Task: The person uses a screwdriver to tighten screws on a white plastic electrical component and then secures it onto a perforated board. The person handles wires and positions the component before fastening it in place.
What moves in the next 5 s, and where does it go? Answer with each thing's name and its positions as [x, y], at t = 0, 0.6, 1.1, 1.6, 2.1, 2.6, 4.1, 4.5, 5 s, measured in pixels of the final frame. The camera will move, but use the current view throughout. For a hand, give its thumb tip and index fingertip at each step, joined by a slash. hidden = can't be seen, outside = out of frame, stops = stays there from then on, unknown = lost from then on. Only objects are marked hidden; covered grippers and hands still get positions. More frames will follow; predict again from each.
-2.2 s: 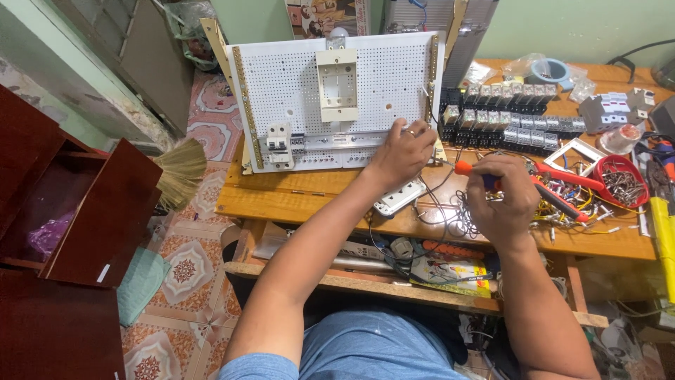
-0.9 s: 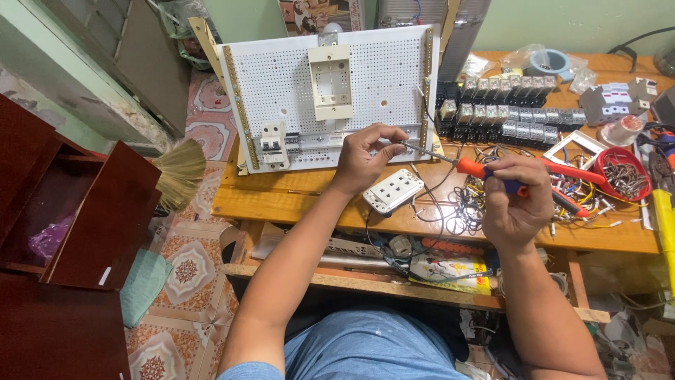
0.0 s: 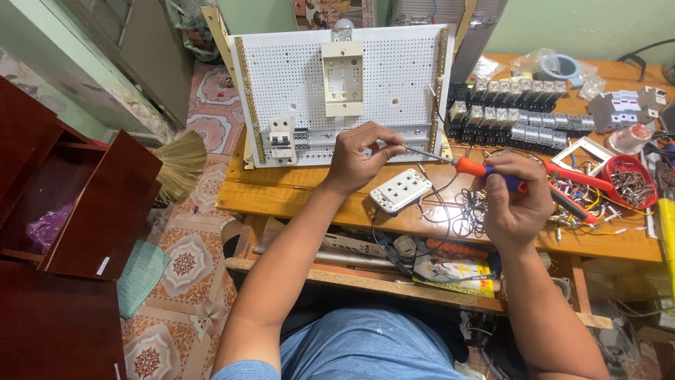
orange and blue screwdriver: [467, 167] [428, 153] [372, 103] [368, 98] [363, 97] [354, 99] hidden hidden hidden
small metal screw: [399, 146] [369, 130] [341, 96] [340, 98] [340, 99] hidden hidden hidden hidden
left hand: [405, 150]/[403, 145] [379, 133]/[377, 127] [347, 106]/[338, 95] [351, 122]/[332, 102] [350, 123]/[334, 100] [352, 127]/[332, 38] [332, 116]/[329, 37] stops
right hand: [495, 177]/[498, 171] [435, 160]/[446, 159] [377, 111]/[379, 106] [372, 103]/[375, 98] [369, 104]/[369, 97] [354, 104]/[356, 97] [324, 101]/[339, 93] [327, 107]/[330, 94] [344, 94]/[345, 88]

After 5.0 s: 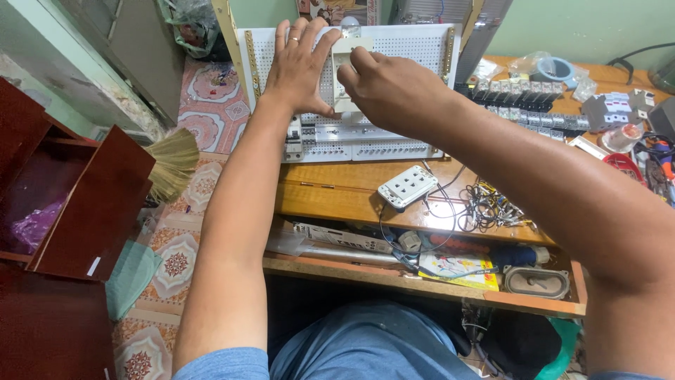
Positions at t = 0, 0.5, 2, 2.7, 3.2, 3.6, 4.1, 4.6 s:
right hand: [357, 86]/[358, 79] [350, 90]/[357, 77] [342, 106]/[356, 104] [332, 96]/[361, 83] [350, 92]/[364, 69] [343, 101]/[367, 89] [354, 89]/[355, 79] [338, 91]/[345, 78]

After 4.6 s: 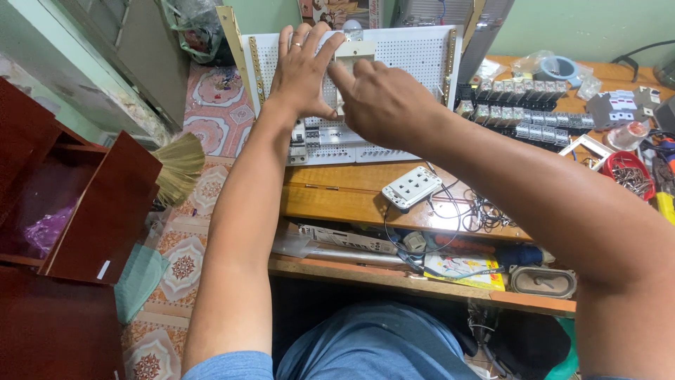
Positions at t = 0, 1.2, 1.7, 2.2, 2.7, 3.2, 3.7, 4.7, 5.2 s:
right hand: [342, 95]/[348, 82] [345, 102]/[365, 94] [330, 104]/[367, 92] [340, 98]/[371, 84] [350, 101]/[357, 87] [338, 105]/[361, 84] [342, 99]/[372, 86] [345, 100]/[368, 94] [341, 108]/[368, 96]

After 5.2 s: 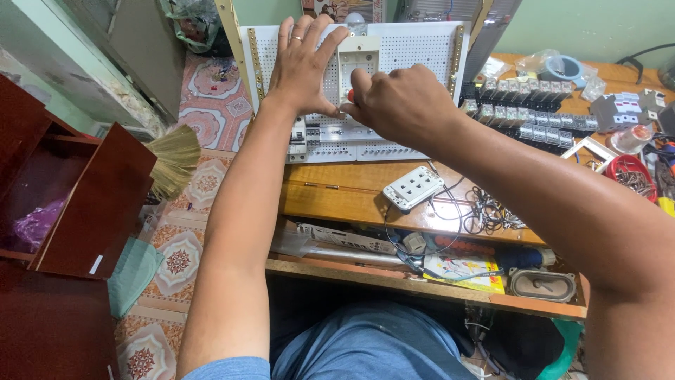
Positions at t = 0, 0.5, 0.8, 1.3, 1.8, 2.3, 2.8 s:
right hand: [344, 106]/[372, 94] [343, 104]/[373, 87] [351, 101]/[368, 92] [349, 102]/[370, 90] [347, 98]/[367, 86] [352, 89]/[370, 80] [364, 92]/[372, 74]

